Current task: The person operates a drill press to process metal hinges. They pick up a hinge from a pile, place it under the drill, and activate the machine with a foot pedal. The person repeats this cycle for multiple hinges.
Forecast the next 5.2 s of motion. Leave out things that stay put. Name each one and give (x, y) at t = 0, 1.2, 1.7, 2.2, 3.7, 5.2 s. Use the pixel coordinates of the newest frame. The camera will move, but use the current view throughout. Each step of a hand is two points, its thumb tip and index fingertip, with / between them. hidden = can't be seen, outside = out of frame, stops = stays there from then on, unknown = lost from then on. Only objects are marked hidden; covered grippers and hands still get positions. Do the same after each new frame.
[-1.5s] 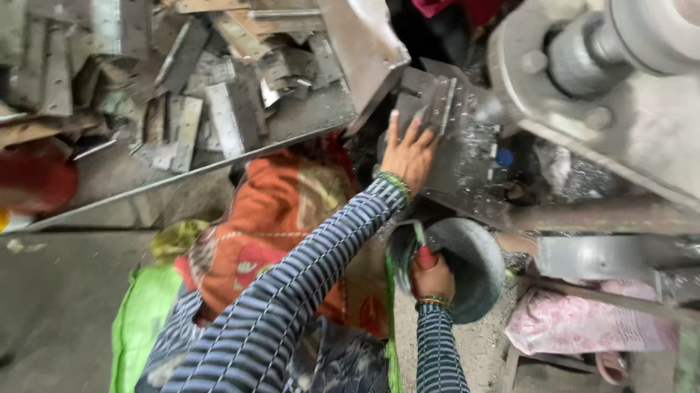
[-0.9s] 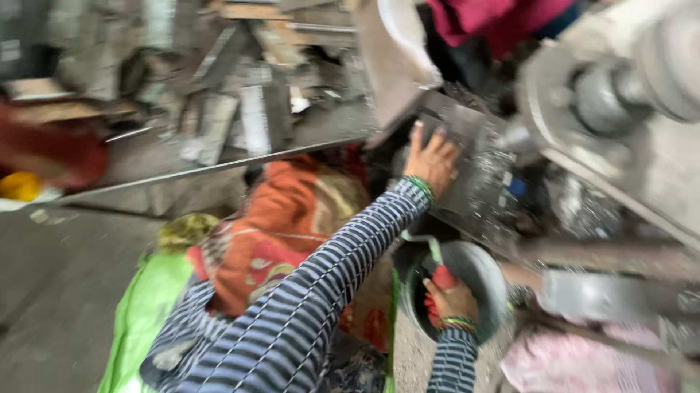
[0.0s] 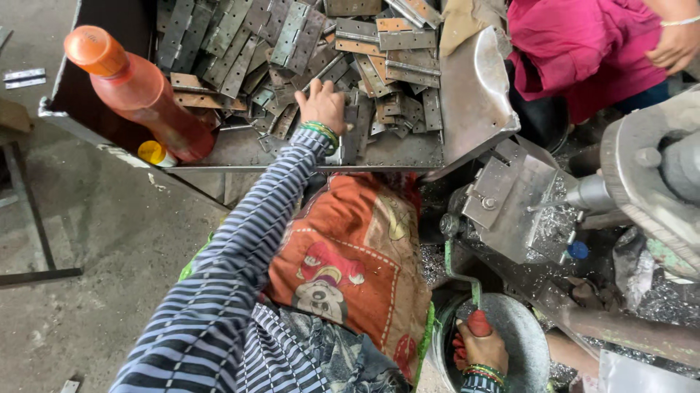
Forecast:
lever with red grip: (478, 321) (481, 330) (468, 330) (469, 332) (489, 334) (462, 329)
steel hinge: (339, 131) (508, 241) (514, 230) (520, 215) (529, 203) (531, 185)
left hand: (350, 130)/(342, 106) (499, 278)/(500, 234) (501, 264)/(509, 229) (506, 246)/(515, 220) (505, 227)/(518, 211) (514, 211)/(523, 188)
right hand: (459, 323)/(464, 334) (462, 332)/(474, 341) (452, 329)/(470, 334) (450, 330)/(467, 338) (469, 341)/(480, 350) (448, 326)/(458, 334)

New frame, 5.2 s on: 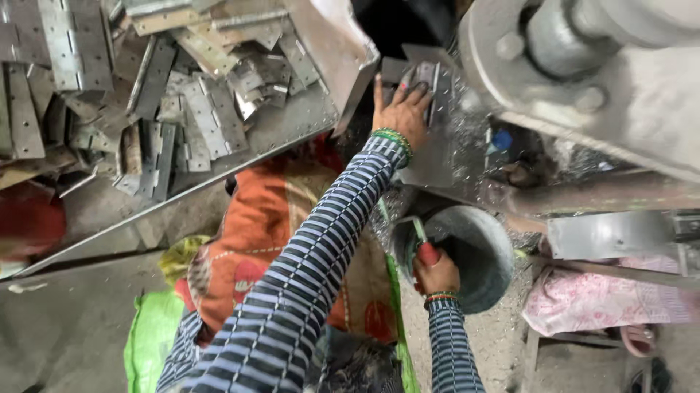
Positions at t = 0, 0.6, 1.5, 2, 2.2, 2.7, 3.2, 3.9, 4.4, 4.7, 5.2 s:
lever with red grip: (427, 252) (441, 247) (447, 243) (437, 246) (447, 243) (445, 243) (434, 247) (445, 245) (436, 249) (431, 249) (439, 243)
steel hinge: (431, 92) (428, 183) (429, 156) (431, 150) (432, 149) (432, 145) (433, 144) (433, 120) (436, 105) (434, 93) (430, 90)
left hand: (426, 124)/(428, 95) (409, 199)/(427, 183) (436, 189)/(423, 150) (438, 187)/(425, 145) (438, 182)/(428, 144) (439, 179)/(428, 142) (436, 178)/(427, 141) (428, 156)/(427, 124) (427, 138)/(432, 109) (420, 114)/(430, 93) (413, 144)/(421, 128)
right hand: (413, 256)/(426, 257) (424, 257)/(436, 260) (431, 256)/(445, 261) (422, 252)/(440, 251) (432, 258)/(441, 265) (431, 257)/(441, 263) (421, 253)/(441, 249) (430, 259)/(439, 262) (421, 253)/(437, 251) (424, 255)/(442, 254) (423, 255)/(436, 255)

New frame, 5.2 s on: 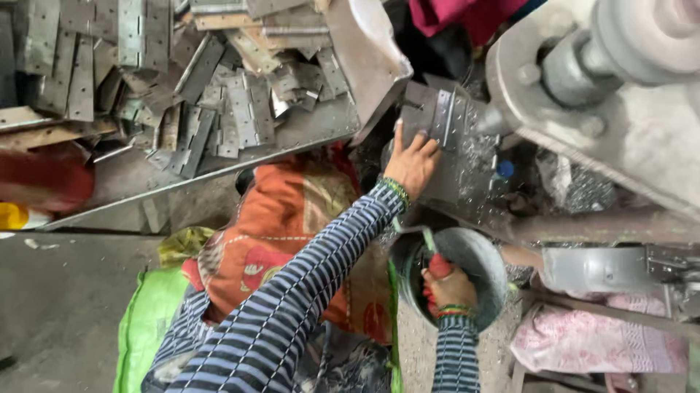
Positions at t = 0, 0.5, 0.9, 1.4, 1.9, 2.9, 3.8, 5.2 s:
dark steel hinge: (192, 141) (192, 141) (192, 141) (174, 128) (427, 174) (441, 167) (449, 138) (447, 122)
left hand: (425, 164)/(434, 151) (441, 155)/(444, 135) (379, 181)/(392, 160) (196, 138)/(191, 131) (415, 185)/(407, 163) (440, 202)/(437, 167) (444, 166)/(445, 141) (440, 152)/(447, 125)

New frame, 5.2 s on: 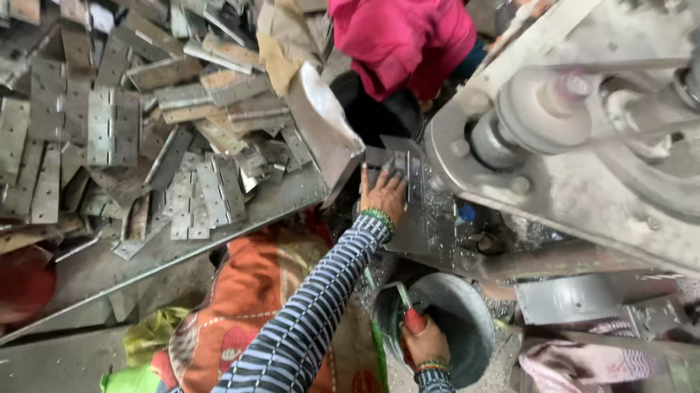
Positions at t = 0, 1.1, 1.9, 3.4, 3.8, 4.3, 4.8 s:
lever with red grip: (413, 319) (414, 319) (414, 317) (423, 308) (425, 308) (413, 317) (421, 319)
dark steel hinge: (406, 177) (405, 177) (406, 179) (423, 242) (405, 225) (408, 217) (408, 204)
left hand: (404, 204)/(406, 179) (403, 203)/(402, 181) (402, 203)/(406, 179) (416, 258)/(426, 239) (430, 265)/(420, 239) (416, 251)/(404, 217) (407, 237)/(404, 205)
right hand: (400, 321)/(414, 320) (404, 326)/(424, 325) (400, 322)/(415, 322) (406, 320)/(418, 331) (408, 321)/(419, 337) (401, 322)/(424, 319) (409, 325)/(421, 326)

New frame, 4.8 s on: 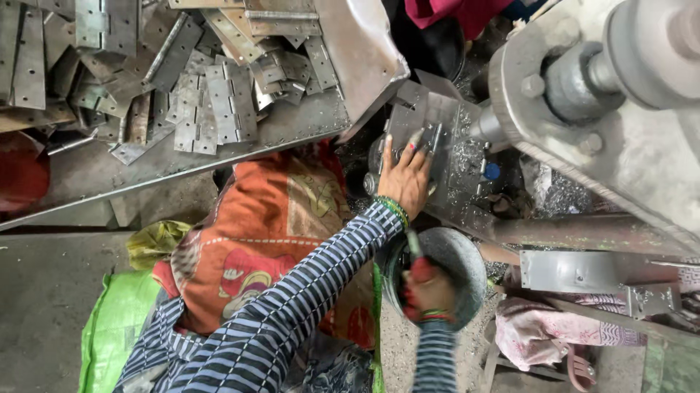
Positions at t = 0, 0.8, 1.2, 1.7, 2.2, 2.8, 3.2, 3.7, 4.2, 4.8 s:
dark steel hinge: (434, 151) (438, 134) (439, 117) (443, 102) hidden hidden hidden hidden hidden hidden
shiny steel hinge: (232, 103) (232, 103) (232, 103) (232, 103) (232, 103) (225, 87) (324, 133) (429, 180) (435, 178) (434, 168)
left hand: (425, 186)/(429, 151) (436, 169)/(436, 138) (435, 153)/(435, 122) (434, 158)/(438, 131) (305, 147)/(311, 125) (237, 113)/(229, 96) (327, 147)/(316, 130) (418, 200)/(424, 171) (435, 215)/(429, 171) (435, 206)/(429, 161)

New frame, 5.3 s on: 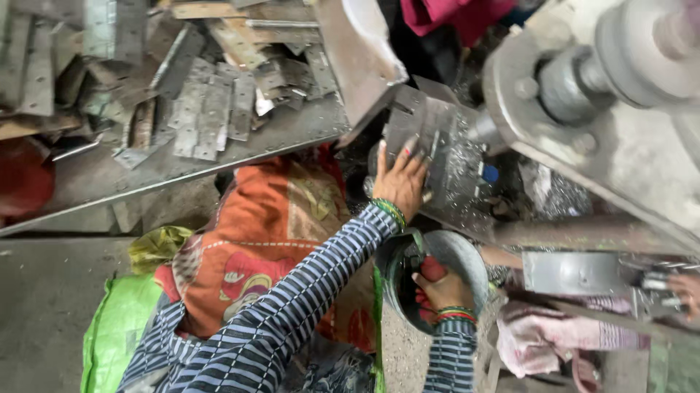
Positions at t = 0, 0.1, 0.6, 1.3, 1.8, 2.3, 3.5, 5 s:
lever with red grip: (431, 267) (418, 271) (425, 270) (412, 271) (427, 265) (425, 262) (432, 267) (413, 271)
shiny steel hinge: (432, 158) (432, 152) (437, 138) (439, 121) (430, 162) (447, 168) (430, 169) (435, 139)
left hand: (430, 196)/(427, 161) (429, 185)/(427, 153) (433, 170)/(434, 143) (436, 156)/(436, 120) (432, 205)/(425, 161) (438, 181)/(439, 163) (424, 206)/(425, 171) (428, 169)/(433, 143)
right hand: (415, 280)/(423, 285) (405, 274)/(417, 279) (410, 279)/(431, 278) (400, 271)/(415, 273) (411, 273)/(425, 277) (409, 271)/(422, 281) (416, 279)/(424, 284) (399, 273)/(418, 273)

